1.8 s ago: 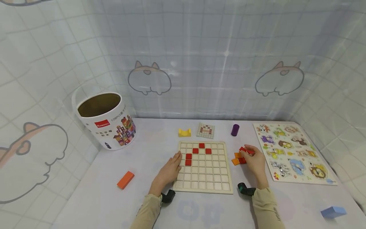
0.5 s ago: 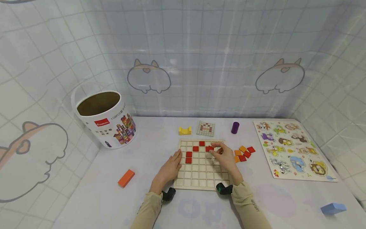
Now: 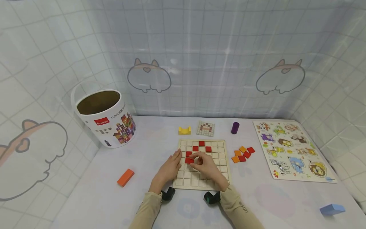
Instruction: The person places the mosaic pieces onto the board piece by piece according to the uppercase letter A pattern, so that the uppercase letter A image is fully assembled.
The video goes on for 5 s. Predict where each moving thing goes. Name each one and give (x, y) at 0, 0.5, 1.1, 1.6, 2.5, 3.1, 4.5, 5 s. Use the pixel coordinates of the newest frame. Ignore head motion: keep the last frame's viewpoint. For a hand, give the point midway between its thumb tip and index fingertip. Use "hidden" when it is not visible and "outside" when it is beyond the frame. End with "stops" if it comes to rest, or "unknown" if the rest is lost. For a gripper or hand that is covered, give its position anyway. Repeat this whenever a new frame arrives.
red mosaic tile: (190, 160) (188, 167) stops
orange mosaic tile: (242, 149) (242, 149) (242, 149) (242, 149) (242, 149) (243, 149) (219, 145) (199, 154)
right hand: (185, 163) (182, 168) (181, 168) (189, 159) (237, 144) (240, 149) (214, 146) (195, 155)

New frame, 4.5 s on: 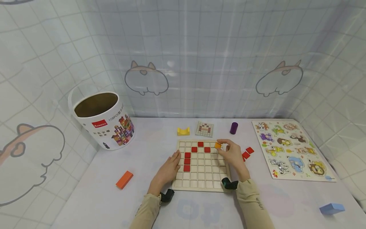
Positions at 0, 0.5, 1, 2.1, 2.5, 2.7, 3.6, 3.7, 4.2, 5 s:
orange mosaic tile: (218, 146) (198, 155) (194, 160) stops
right hand: (213, 147) (194, 156) (189, 161) (188, 163) (191, 159) (202, 151) (238, 148) (237, 149) (234, 151) (233, 150)

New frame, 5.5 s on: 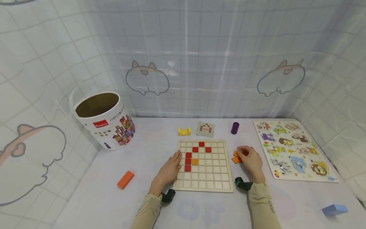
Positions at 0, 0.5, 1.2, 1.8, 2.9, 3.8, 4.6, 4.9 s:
orange mosaic tile: (236, 154) (236, 153) (236, 152) (233, 145) (205, 156) (202, 161) stops
right hand: (235, 151) (234, 152) (234, 152) (231, 145) (202, 156) (197, 161) (208, 156) (225, 152)

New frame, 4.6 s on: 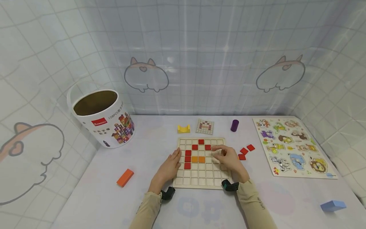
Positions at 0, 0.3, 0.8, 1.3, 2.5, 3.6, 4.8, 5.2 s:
orange mosaic tile: (234, 158) (234, 158) (234, 158) (234, 156) (230, 149) (209, 156) (208, 160) (208, 160)
right hand: (208, 154) (224, 150) (233, 156) (230, 157) (227, 149) (206, 157) (209, 154) (228, 146)

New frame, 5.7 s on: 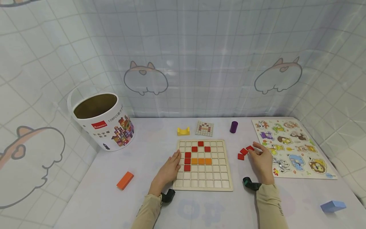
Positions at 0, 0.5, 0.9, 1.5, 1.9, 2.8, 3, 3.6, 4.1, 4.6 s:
red mosaic tile: (250, 149) (250, 149) (250, 148) (243, 142) (231, 143) (215, 152) stops
right hand: (248, 147) (248, 149) (248, 149) (242, 143) (229, 144) (212, 153) (211, 154) (211, 155) (218, 149) (239, 147)

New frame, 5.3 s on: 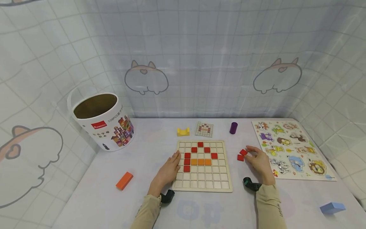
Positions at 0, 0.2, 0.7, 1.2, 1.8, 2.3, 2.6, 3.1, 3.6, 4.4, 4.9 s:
red mosaic tile: (244, 153) (244, 152) (243, 150) (239, 148) (229, 147) (222, 150) (217, 155) (215, 162) stops
right hand: (242, 153) (242, 152) (241, 151) (237, 149) (227, 148) (220, 150) (214, 155) (212, 161) (211, 162) (236, 152) (238, 157)

